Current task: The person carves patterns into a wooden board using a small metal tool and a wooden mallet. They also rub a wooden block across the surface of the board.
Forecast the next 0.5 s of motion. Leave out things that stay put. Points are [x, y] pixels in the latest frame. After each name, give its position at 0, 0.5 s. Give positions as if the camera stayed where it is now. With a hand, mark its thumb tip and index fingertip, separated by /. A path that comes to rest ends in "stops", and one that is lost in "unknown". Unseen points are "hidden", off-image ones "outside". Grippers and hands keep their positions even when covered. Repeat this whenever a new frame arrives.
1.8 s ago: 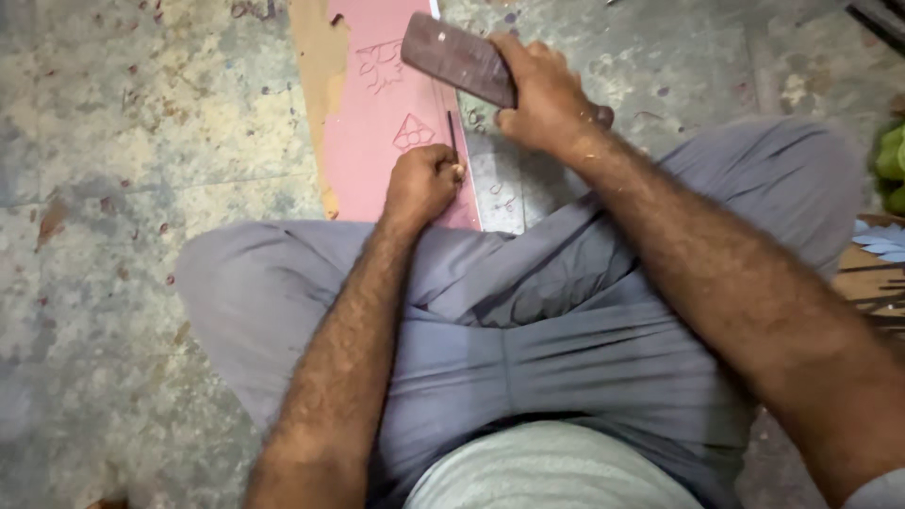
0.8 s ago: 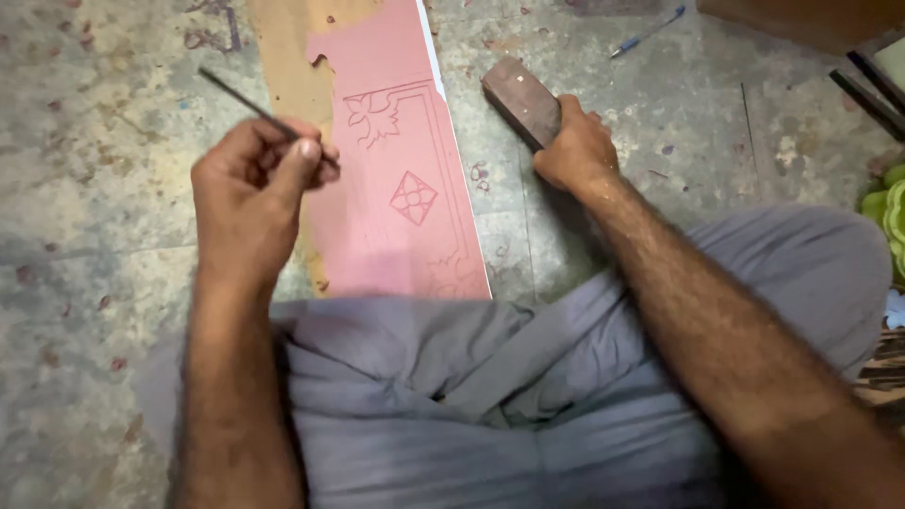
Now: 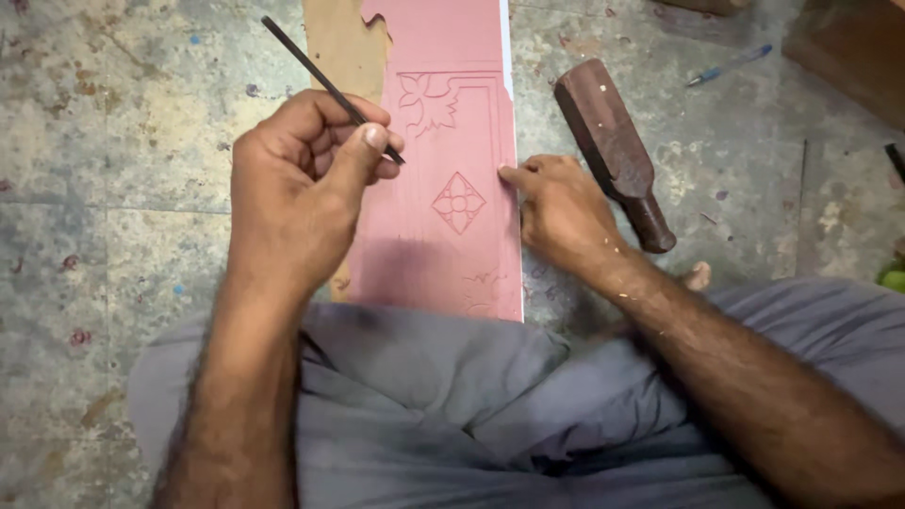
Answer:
thin dark metal chisel: [334, 91] [374, 66]
left hand: [376, 124]/[383, 117] [394, 89]/[395, 95]
right hand: [533, 202]/[504, 172] [628, 158]/[631, 129]

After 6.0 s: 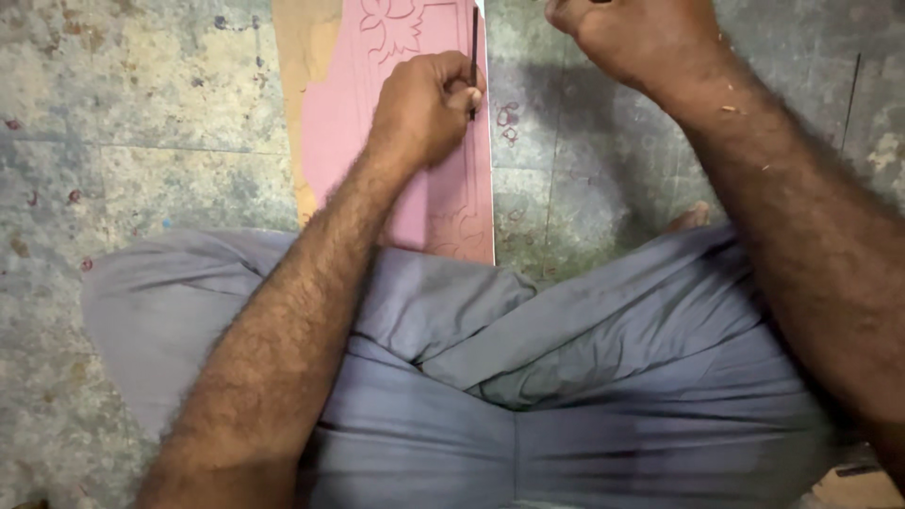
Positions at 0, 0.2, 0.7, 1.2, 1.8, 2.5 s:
thin dark metal chisel: [474, 62] [476, 70] [477, 78] [479, 95] [445, 10] [522, 144]
dark brown wooden mallet: hidden [591, 2] outside [580, 2] outside outside
left hand: [472, 90]/[475, 90] [476, 93]/[480, 92] [478, 99]/[477, 99] [478, 117]/[481, 117] [448, 42]/[448, 48] [497, 165]/[493, 160]
right hand: [553, 15]/[576, 11] [560, 26]/[577, 19] [554, 30]/outside [578, 43]/outside outside outside

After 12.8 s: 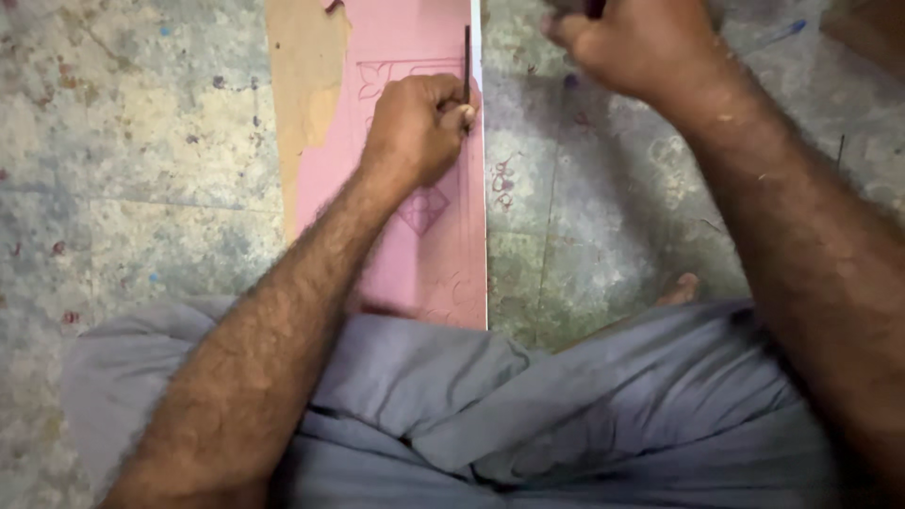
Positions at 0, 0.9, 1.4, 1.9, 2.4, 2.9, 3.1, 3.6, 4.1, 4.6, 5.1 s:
thin dark metal chisel: [467, 81] [466, 90] [466, 109] [464, 87] [470, 101] [468, 110] [470, 107] [474, 113] [494, 150] [516, 174] [524, 168]
dark brown wooden mallet: [591, 4] [590, 16] [551, 34] [603, 11] [562, 20] [559, 22] [555, 29] [565, 26] [607, 30] [680, 34] [654, 27]
left hand: [465, 107]/[462, 112] [465, 120]/[463, 123] [466, 135]/[466, 139] [462, 114]/[467, 119] [468, 128]/[469, 128] [469, 132]/[471, 134] [471, 135]/[469, 137] [471, 140]/[471, 140] [483, 178]/[492, 173] [492, 212]/[494, 199] [502, 206]/[498, 199]
right hand: [562, 27]/[575, 8] [552, 53]/[568, 35] [548, 78]/outside [552, 41]/[582, 4] [556, 65]/outside [552, 61]/outside [544, 67]/outside [542, 75]/outside [610, 64]/outside [661, 86]/[684, 14] [621, 53]/[652, 3]

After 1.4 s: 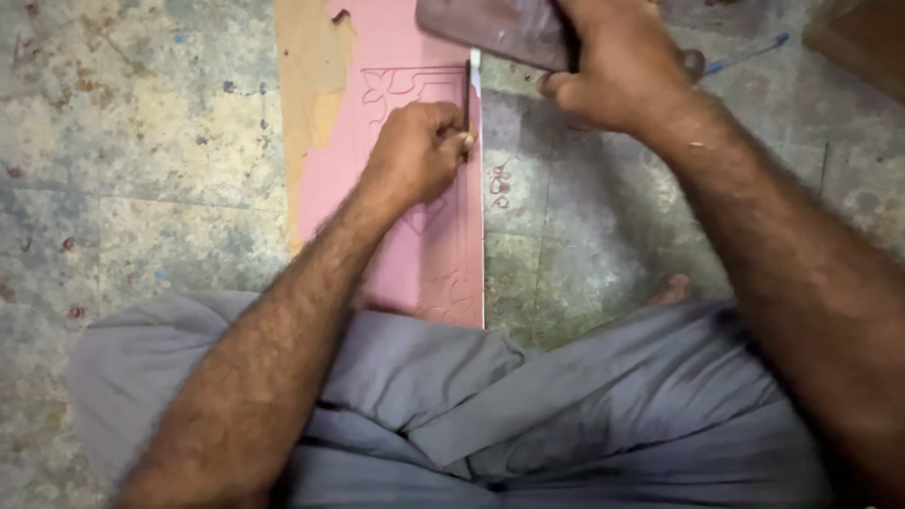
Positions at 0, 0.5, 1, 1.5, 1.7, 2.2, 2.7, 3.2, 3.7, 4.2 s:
thin dark metal chisel: [467, 110] [465, 89] [471, 102] [469, 111] [471, 108] [475, 114] [494, 151] [516, 175] [524, 168] [379, 105]
dark brown wooden mallet: [552, 37] [603, 14] [563, 22] [560, 25] [556, 32] [566, 30] [607, 33] [678, 36] [653, 29] [643, 52]
left hand: [466, 136]/[467, 140] [463, 115]/[468, 120] [469, 129]/[470, 129] [470, 133]/[471, 135] [472, 135]/[470, 138] [471, 141]/[472, 141] [484, 179]/[492, 174] [492, 212]/[494, 199] [502, 206]/[498, 199] [380, 131]/[379, 134]
right hand: [548, 80]/outside [552, 44]/[581, 7] [556, 67]/outside [552, 64]/outside [544, 70]/outside [542, 78]/outside [609, 66]/outside [660, 89]/[683, 17] [620, 56]/[652, 7] [512, 136]/[522, 112]

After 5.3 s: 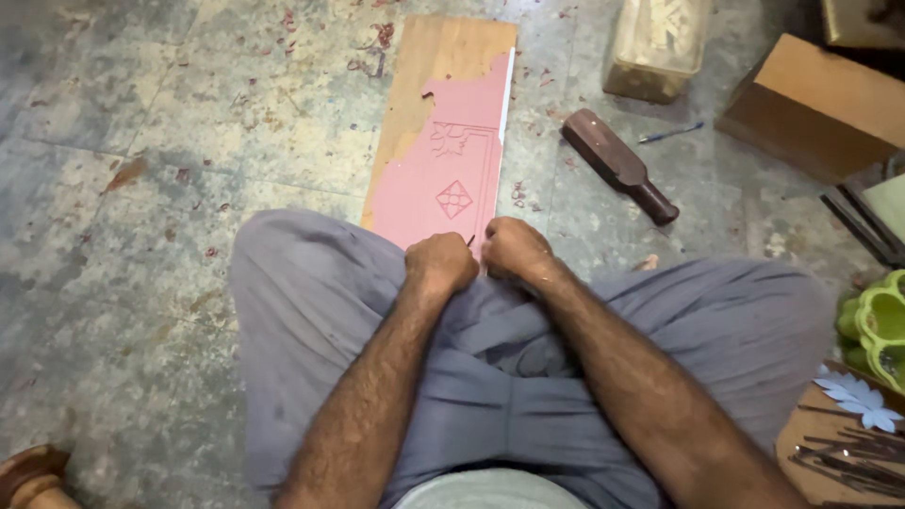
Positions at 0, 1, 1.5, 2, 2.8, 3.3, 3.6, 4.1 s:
thin dark metal chisel: [468, 245] [375, 113] [370, 131] [369, 160] [353, 157] [375, 148] [394, 153] [388, 152]
left hand: [465, 258]/[457, 256] [372, 120]/[373, 143] [369, 145]/[367, 150] [362, 176]/[355, 172] [355, 177]/[346, 170] [368, 156]/[354, 152] [382, 168]/[376, 162] [381, 170]/[372, 163]
right hand: [489, 246]/[490, 239] [461, 275]/[455, 249] [449, 260]/[443, 239] [458, 246]/[433, 241] [503, 261]/[484, 258] [459, 286]/[443, 279] [441, 290]/[425, 283] [455, 294]/[440, 289]

